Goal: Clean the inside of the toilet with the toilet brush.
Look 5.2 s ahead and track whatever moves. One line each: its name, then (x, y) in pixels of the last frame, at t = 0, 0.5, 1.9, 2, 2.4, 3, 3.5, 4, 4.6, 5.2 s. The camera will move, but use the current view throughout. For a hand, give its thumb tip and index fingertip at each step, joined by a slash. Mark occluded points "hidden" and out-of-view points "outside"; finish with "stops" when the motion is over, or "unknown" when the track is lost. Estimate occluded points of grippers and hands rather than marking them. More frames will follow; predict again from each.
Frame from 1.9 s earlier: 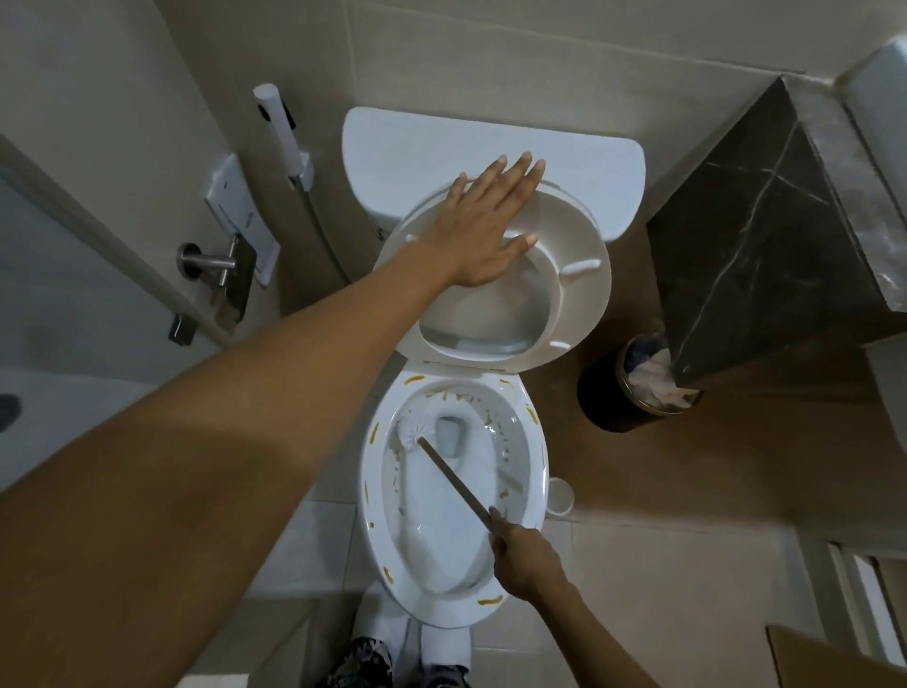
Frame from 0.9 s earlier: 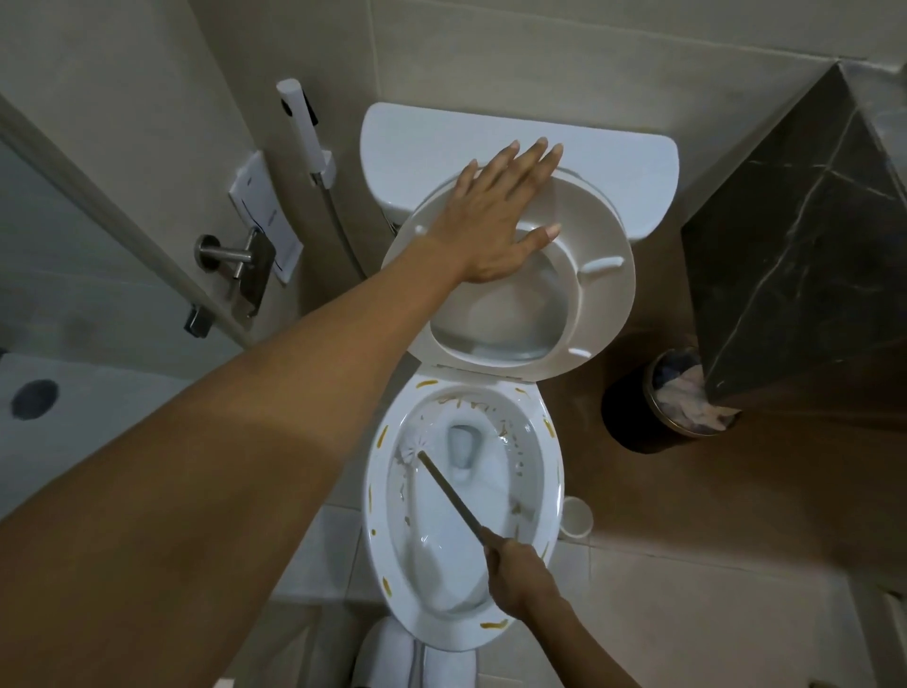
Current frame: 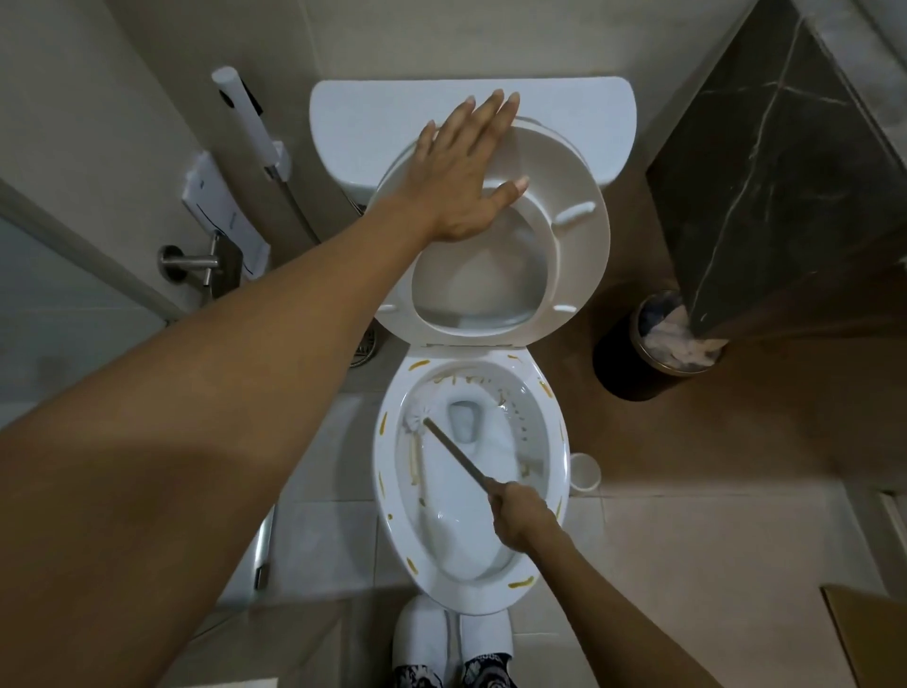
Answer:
white toilet brush with grey handle: (458, 454) (460, 441) (488, 480) (487, 478) (496, 492) (490, 523) (478, 495) (489, 507) (520, 509) (531, 516)
right hand: (492, 486)/(492, 490) (493, 478)/(496, 485) (526, 504)/(526, 502) (524, 506)/(524, 504) (537, 517)/(536, 532) (546, 520)/(532, 512) (529, 496)/(515, 493) (542, 503)/(539, 499) (569, 499)/(568, 499) (579, 497)/(577, 499)

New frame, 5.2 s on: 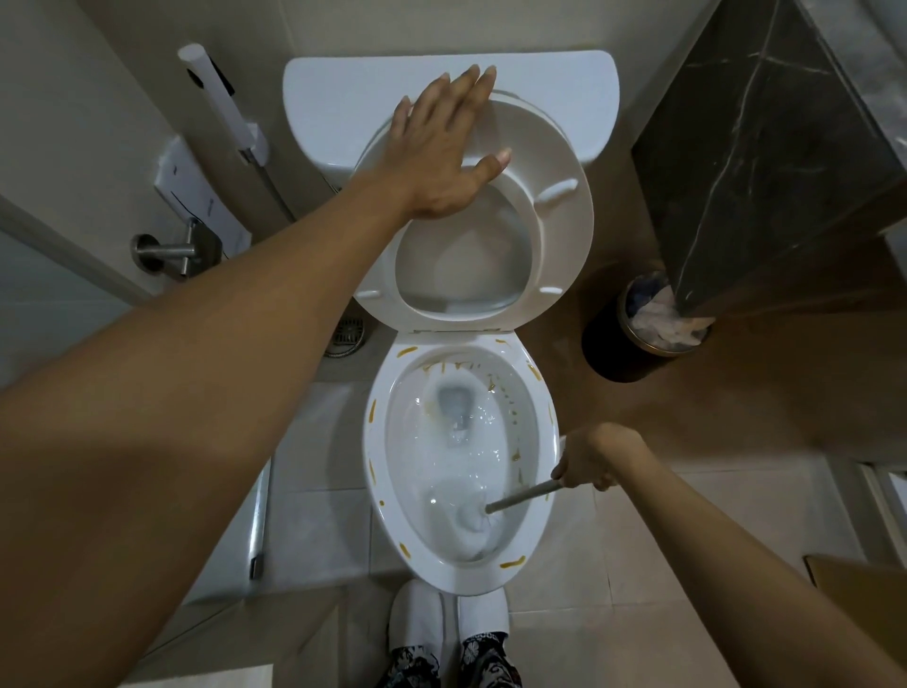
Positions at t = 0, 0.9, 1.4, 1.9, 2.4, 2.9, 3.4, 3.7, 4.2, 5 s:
white toilet brush with grey handle: (520, 496) (468, 472) (465, 456) (465, 437) (467, 438) (473, 453) (451, 443) (491, 410) (488, 413) (482, 414)
right hand: (567, 476)/(565, 478) (519, 473)/(511, 469) (511, 465)/(499, 460) (501, 463)/(497, 460) (500, 461)/(499, 461) (508, 471)/(501, 469) (489, 456)/(484, 451) (521, 441)/(516, 437) (513, 450)/(511, 446) (505, 454)/(501, 443)

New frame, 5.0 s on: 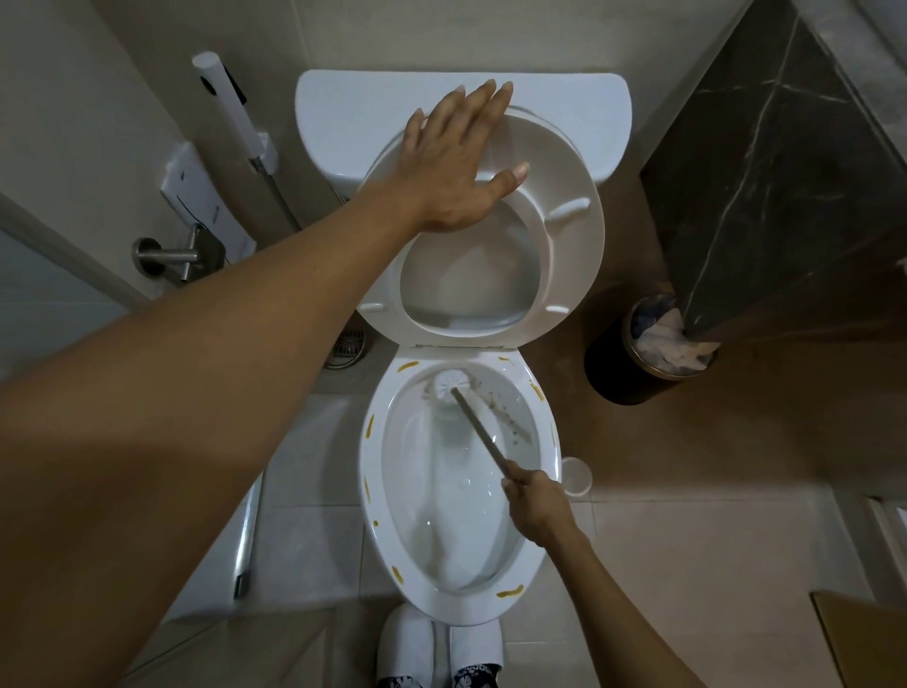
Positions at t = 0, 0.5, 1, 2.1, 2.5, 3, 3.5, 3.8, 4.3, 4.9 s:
white toilet brush with grey handle: (483, 434) (462, 440) (489, 437) (463, 472) (480, 514) (474, 461) (480, 447) (491, 461) (491, 495) (484, 474)
right hand: (507, 477)/(502, 465) (494, 481)/(490, 467) (516, 475)/(510, 465) (510, 495)/(498, 487) (538, 525)/(523, 514) (515, 483)/(509, 487) (519, 470)/(508, 471) (535, 472)/(525, 471) (534, 497)/(537, 502) (517, 494)/(518, 494)

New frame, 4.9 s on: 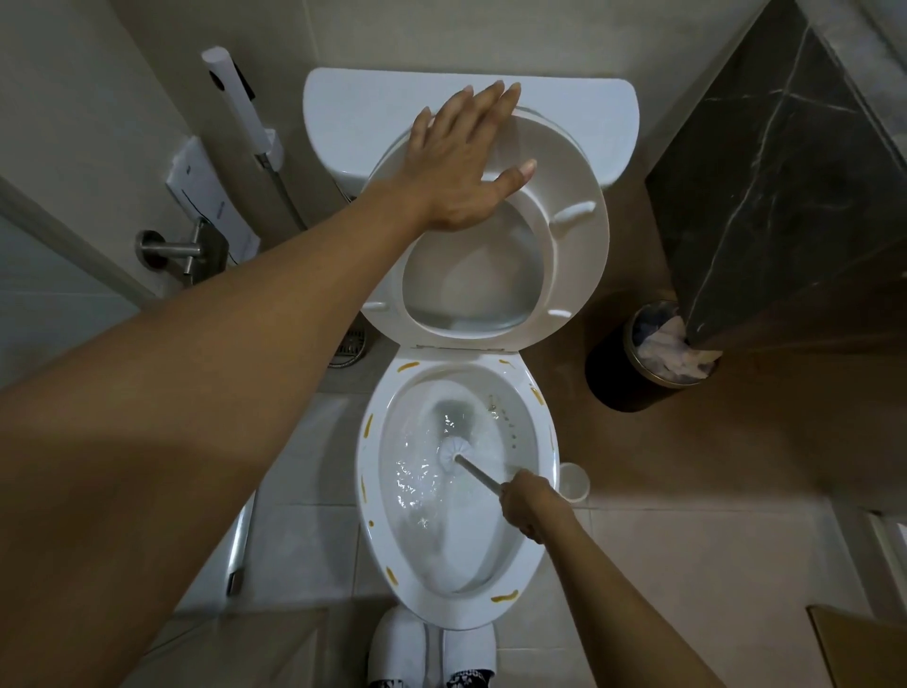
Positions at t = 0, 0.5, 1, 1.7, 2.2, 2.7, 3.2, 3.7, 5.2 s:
white toilet brush with grey handle: (482, 477) (529, 477) (534, 448) (527, 460) (520, 451) (516, 454) (490, 438) (513, 438) (553, 465)
right hand: (514, 497)/(515, 498) (570, 488)/(575, 493) (575, 483)/(568, 484) (558, 499)/(551, 495) (558, 487)/(555, 482) (549, 485)/(546, 484) (520, 481)/(515, 473) (546, 479)/(539, 468) (598, 472)/(605, 486)

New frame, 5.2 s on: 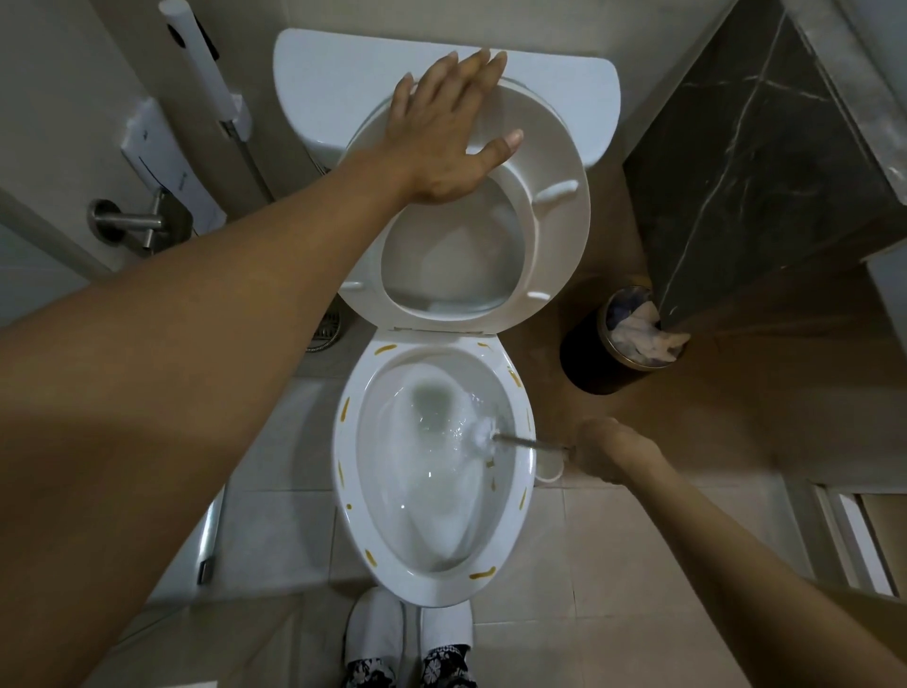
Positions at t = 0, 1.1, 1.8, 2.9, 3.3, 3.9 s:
white toilet brush with grey handle: (531, 444) (520, 485) (522, 414) (526, 477) (531, 460) (498, 509)
right hand: (575, 450)/(582, 463) (565, 470)/(570, 473) (561, 434)/(561, 434) (578, 468)/(585, 478) (577, 456)/(578, 459) (548, 493)/(547, 491)

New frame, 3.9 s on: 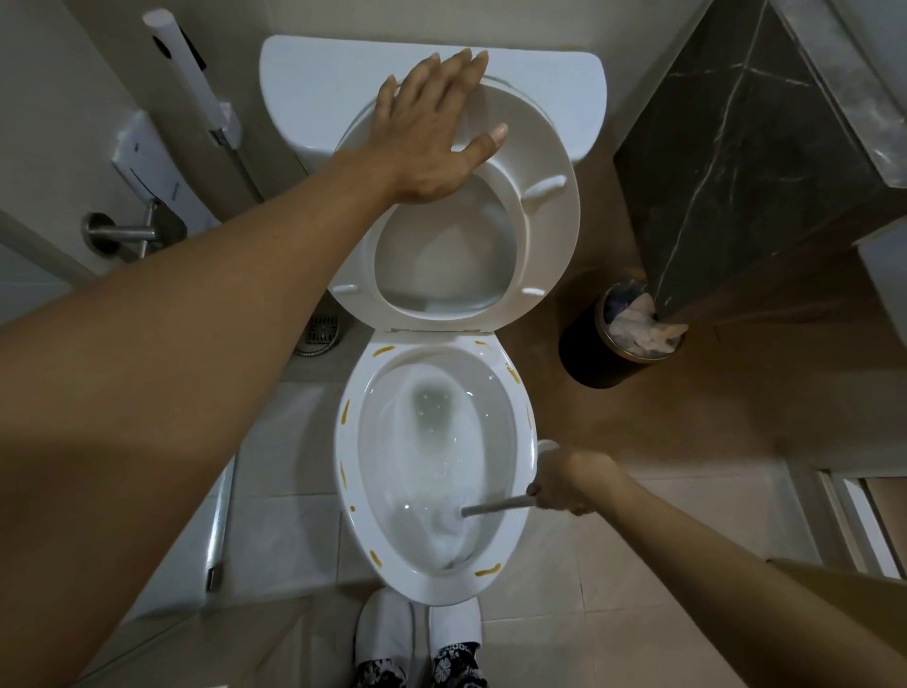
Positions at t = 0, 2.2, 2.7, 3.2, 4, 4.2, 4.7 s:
white toilet brush with grey handle: (499, 505) hidden (467, 477) (475, 499) (448, 496) (444, 483) (444, 495)

